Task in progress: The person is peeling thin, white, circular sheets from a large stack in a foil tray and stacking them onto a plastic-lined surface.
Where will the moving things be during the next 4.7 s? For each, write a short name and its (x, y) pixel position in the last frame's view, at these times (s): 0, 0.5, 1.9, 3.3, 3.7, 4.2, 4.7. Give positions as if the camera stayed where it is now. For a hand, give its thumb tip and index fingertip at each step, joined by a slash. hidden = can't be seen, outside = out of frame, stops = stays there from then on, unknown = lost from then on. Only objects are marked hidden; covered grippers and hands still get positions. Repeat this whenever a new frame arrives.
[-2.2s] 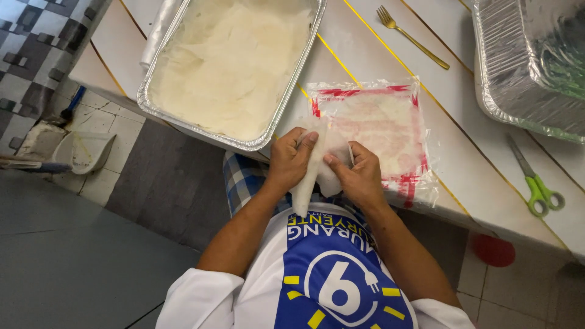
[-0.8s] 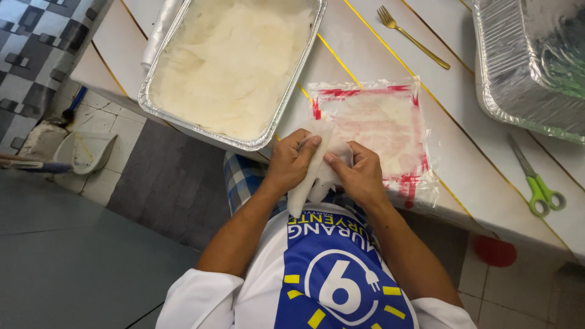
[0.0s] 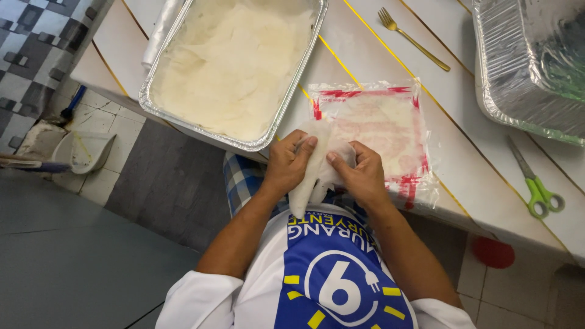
thin white round wrapper sheet: (335, 163) (333, 165) (335, 165) (339, 160) (349, 152) stops
thin stack of white round wrappers: (309, 167) (309, 169) (312, 171) (316, 161) (323, 156) (322, 156) (325, 153)
left hand: (314, 135)/(315, 148) (326, 145)/(320, 152) (330, 147)/(320, 142) (333, 142)/(321, 144) (332, 125)/(327, 132) (325, 141)/(321, 142) (320, 133)/(323, 134)
right hand: (328, 153)/(332, 156) (328, 150)/(330, 153) (332, 151)/(333, 154) (341, 143)/(341, 148) (331, 157)/(345, 146) (348, 140)/(357, 140) (331, 155)/(343, 150)

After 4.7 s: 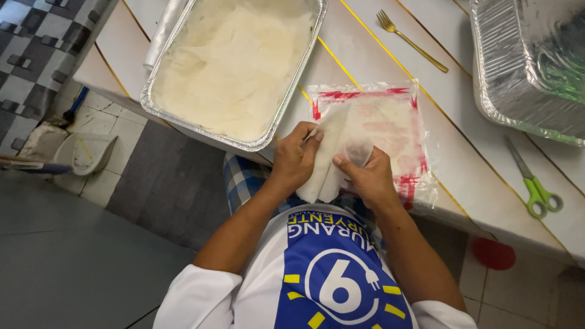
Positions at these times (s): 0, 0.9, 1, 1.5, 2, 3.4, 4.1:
left hand: (318, 134)/(321, 135) (325, 132)/(326, 135) (325, 131)/(325, 135) (331, 131)/(325, 128) (325, 139)/(323, 138) (318, 135)/(315, 140) (320, 132)/(315, 137)

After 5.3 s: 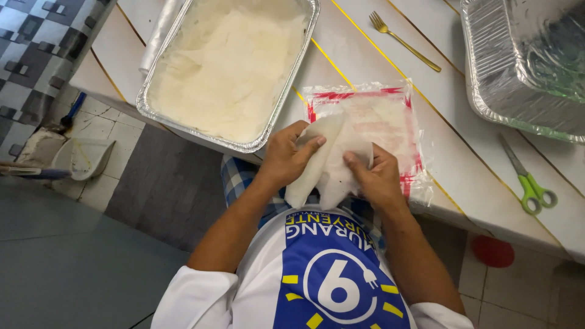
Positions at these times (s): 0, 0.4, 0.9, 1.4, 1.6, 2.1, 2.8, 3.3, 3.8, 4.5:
thin white round wrapper sheet: (345, 160) (348, 156) (343, 161) (344, 158) (348, 151) (355, 151) (360, 153) (391, 155) (391, 130) (290, 48)
thin stack of white round wrappers: (314, 159) (320, 155) (318, 158) (317, 163) (316, 159) (315, 156) (301, 161) (328, 191) (319, 186) (308, 177)
left hand: (324, 138)/(317, 137) (332, 141)/(326, 143) (335, 148)/(329, 145) (321, 142)/(316, 149) (312, 137)/(307, 146) (306, 135)/(301, 144) (303, 141)/(297, 150) (320, 196)/(314, 186) (313, 193)/(317, 180) (298, 188)/(296, 181)
right hand: (342, 155)/(348, 156) (351, 154)/(362, 147) (339, 149)/(343, 151) (346, 150)/(347, 152) (354, 149)/(355, 152) (362, 147)/(364, 152) (383, 153)/(387, 157) (414, 139)/(420, 129) (408, 88)/(413, 85) (286, 14)/(293, 13)

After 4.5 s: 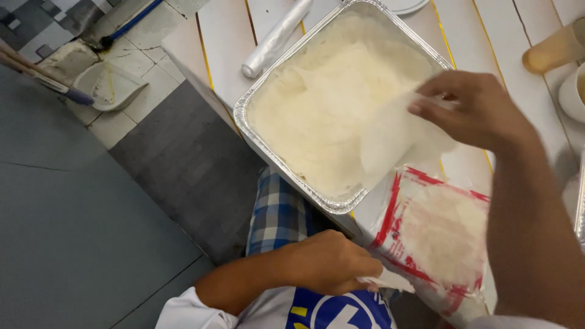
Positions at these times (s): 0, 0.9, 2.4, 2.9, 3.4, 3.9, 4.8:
thin white round wrapper sheet: (402, 135) (349, 113) (342, 88) (343, 87) (345, 88) (344, 86) (335, 105)
thin stack of white round wrappers: (386, 280) (373, 239) (376, 235) (384, 242) stops
left hand: (372, 290)/(368, 277) (360, 251)/(360, 244) (365, 246)/(359, 242) (374, 254)/(365, 249) (372, 257)/(365, 250) stops
right hand: (414, 105)/(419, 102) (353, 100)/(357, 99) (342, 63)/(357, 31) (377, 72)/(368, 65) (382, 75)/(375, 69) (368, 68)/(361, 47) (336, 96)/(330, 86)

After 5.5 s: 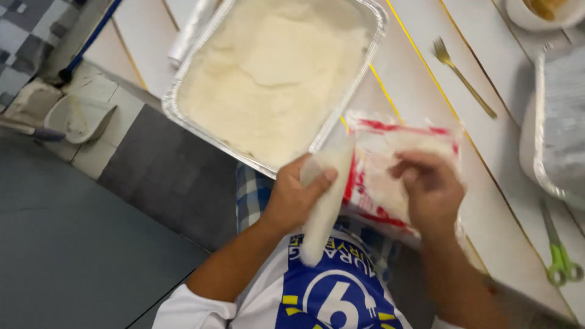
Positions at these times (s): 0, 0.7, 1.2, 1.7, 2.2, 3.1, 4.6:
thin stack of white round wrappers: (326, 199) (388, 196) (392, 190) (394, 194) (399, 201) (402, 202) (375, 209)
left hand: (338, 173)/(332, 177) (391, 189)/(394, 176) (393, 215)/(399, 198) (395, 208)/(402, 198) (401, 271)/(401, 245) (393, 237)/(395, 239) (387, 234)/(365, 207)
right hand: (406, 171)/(407, 153) (390, 223)/(407, 191) (412, 221)/(409, 206) (389, 244)/(424, 216) (411, 245)/(421, 221) (393, 246)/(422, 226) (384, 230)/(387, 234)

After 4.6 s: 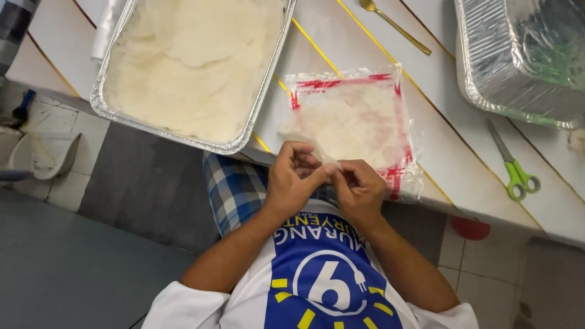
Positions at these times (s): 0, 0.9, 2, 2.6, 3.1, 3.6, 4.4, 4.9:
thin stack of white round wrappers: (315, 148) (348, 134) (337, 136) (335, 135) (340, 136) (342, 134) stops
left hand: (331, 167)/(309, 151) (337, 152)/(332, 153) (323, 150)/(321, 157) (331, 140)/(330, 147) (332, 140)/(331, 147) (330, 131)/(327, 140) stops
right hand: (328, 165)/(332, 168) (351, 143)/(352, 146) (337, 149)/(337, 151) (333, 144)/(336, 143) (349, 140)/(347, 143) (343, 139)/(341, 145) (331, 145)/(335, 143) (343, 140)/(348, 140)

